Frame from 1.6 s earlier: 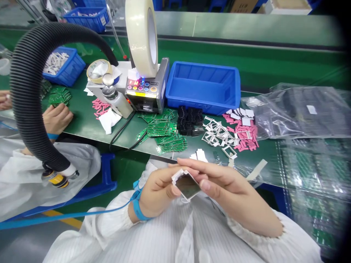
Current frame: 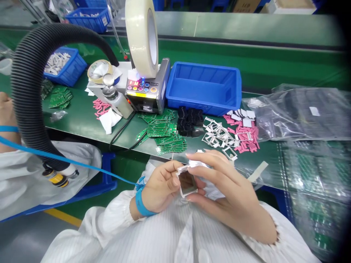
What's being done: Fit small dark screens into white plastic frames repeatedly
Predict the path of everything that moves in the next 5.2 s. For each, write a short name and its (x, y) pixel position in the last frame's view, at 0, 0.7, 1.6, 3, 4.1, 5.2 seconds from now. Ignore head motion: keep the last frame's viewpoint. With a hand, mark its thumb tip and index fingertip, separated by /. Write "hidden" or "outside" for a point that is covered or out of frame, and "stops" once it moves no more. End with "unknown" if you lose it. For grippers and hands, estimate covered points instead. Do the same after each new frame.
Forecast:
white plastic frame with dark screen: (187, 182) (184, 178) (184, 178) (175, 166) (172, 165) (81, 206)
white rectangular backing plate: (201, 154) (201, 154) (201, 154) (201, 154) (188, 167) hidden
left hand: (179, 178)/(190, 177) (180, 172)/(193, 176) (178, 176)/(190, 163) (168, 163)/(179, 155) (169, 167)/(174, 153) (70, 215)/(76, 192)
right hand: (189, 190)/(187, 172) (183, 185)/(182, 170) (186, 181)/(182, 171) (213, 152)/(212, 148) (199, 175)/(190, 171) (90, 174)/(90, 173)

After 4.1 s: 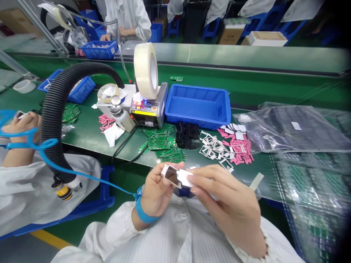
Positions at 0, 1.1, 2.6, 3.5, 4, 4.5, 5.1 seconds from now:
white plastic frame with dark screen: (171, 175) (84, 219) (186, 172) (181, 181) (162, 173) (158, 181) (84, 194)
white rectangular backing plate: (185, 178) hidden (184, 170) (180, 179) (162, 172) hidden hidden
left hand: (169, 178)/(173, 165) (74, 227)/(80, 204) (179, 168)/(186, 164) (176, 178)/(183, 169) (157, 173)/(165, 161) (150, 187)/(159, 179) (85, 194)/(84, 188)
right hand: (194, 184)/(186, 181) (94, 186)/(94, 185) (247, 163)/(242, 162) (206, 178)/(194, 183) (169, 187)/(172, 167) (159, 183)/(157, 178) (163, 122)/(159, 125)

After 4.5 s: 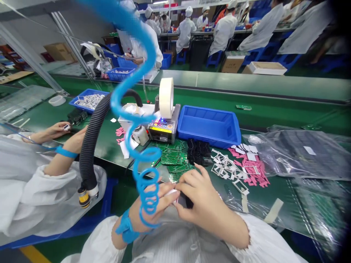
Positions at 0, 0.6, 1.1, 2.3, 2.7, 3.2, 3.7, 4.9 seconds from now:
white plastic frame with dark screen: (175, 197) (94, 205) (93, 206) (162, 185) (172, 184) (172, 181) (166, 192) hidden
small strip of clear tape: hidden hidden hidden (158, 214) (175, 184) hidden hidden hidden
left hand: (166, 202)/(177, 194) (95, 206)/(95, 199) (91, 207)/(92, 199) (158, 186)/(161, 175) (170, 186)/(173, 174) (171, 181)/(173, 174) (163, 192)/(170, 185) (167, 184)/(182, 189)
right hand: (176, 198)/(174, 194) (177, 139)/(173, 141) unknown

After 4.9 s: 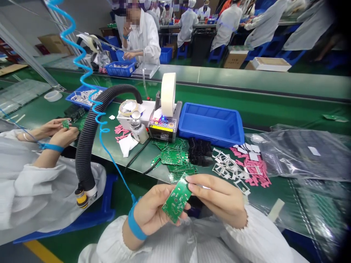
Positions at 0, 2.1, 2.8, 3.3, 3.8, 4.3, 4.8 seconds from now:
white plastic frame: hidden hidden (211, 190) (183, 195) (100, 202) (110, 205) (174, 252)
small dark screen: hidden hidden hidden hidden (125, 204) (148, 213) (192, 228)
left hand: (169, 186)/(185, 192) (175, 188)/(208, 193) (208, 193)/(207, 178) (182, 189)/(186, 186) (98, 200)/(101, 193) (107, 203)/(114, 198) (166, 247)/(188, 243)
right hand: (196, 191)/(187, 184) (241, 129)/(244, 130) (213, 190)/(209, 175) (208, 164)/(208, 161) (123, 200)/(124, 197) (107, 220)/(104, 215) (191, 214)/(185, 220)

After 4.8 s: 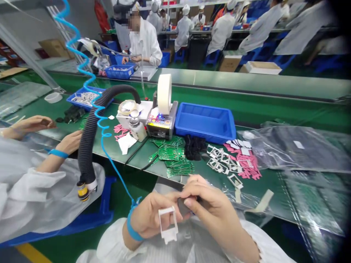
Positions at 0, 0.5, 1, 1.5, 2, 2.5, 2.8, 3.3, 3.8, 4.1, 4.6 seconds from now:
white plastic frame: (168, 224) (204, 220) (201, 211) (199, 208) (191, 199) (192, 194) (190, 195) (193, 209) (200, 213) (200, 211) (198, 207)
small dark screen: (184, 205) (210, 198) (205, 192) (202, 190) (199, 184) (204, 183) (204, 187) (202, 188) (203, 192) (201, 189) (200, 187)
left hand: (162, 218)/(181, 217) (199, 229)/(213, 214) (200, 219)/(211, 206) (197, 213)/(208, 202) (186, 193)/(197, 191) (188, 187)/(199, 187) (185, 186)/(199, 190) (188, 205)/(204, 202) (201, 228)/(211, 206) (200, 218)/(211, 204) (198, 213)/(209, 201)
right hand: (184, 195)/(178, 200) (215, 189)/(216, 196) (210, 184)/(211, 193) (207, 181)/(206, 191) (211, 190)/(210, 199) (203, 193)/(201, 172) (200, 198)/(199, 181) (210, 187)/(209, 182) (207, 182)/(209, 189) (205, 181)/(206, 187) (205, 180)/(205, 186)

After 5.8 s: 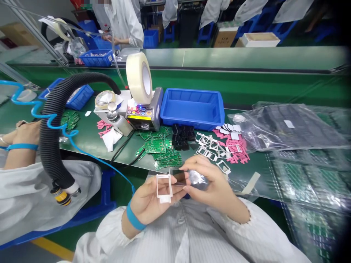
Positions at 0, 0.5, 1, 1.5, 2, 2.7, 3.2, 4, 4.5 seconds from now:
white plastic frame: (164, 188) (170, 178) (170, 169) (174, 177) (180, 187) (173, 194) (162, 179) (177, 199) (178, 212)
small dark screen: (179, 178) (172, 177) (170, 169) (174, 176) (178, 184) (171, 192) (162, 178) (177, 197) hidden
white rectangular backing plate: hidden hidden hidden hidden (205, 165) (176, 172) (172, 168) (189, 192) hidden
left hand: (157, 176)/(175, 179) (171, 186)/(167, 169) (169, 174)/(166, 162) (169, 173)/(175, 167) (171, 185)/(184, 174) (167, 193)/(179, 182) (155, 177)/(168, 169) (171, 188)/(188, 195) (183, 198)/(190, 205)
right hand: (185, 181)/(182, 170) (174, 181)/(183, 182) (165, 178)/(176, 168) (232, 135)/(237, 135) (205, 160)/(196, 155) (180, 172)/(172, 168) (192, 167)/(192, 172) (198, 202)/(181, 185) (185, 222)/(177, 216)

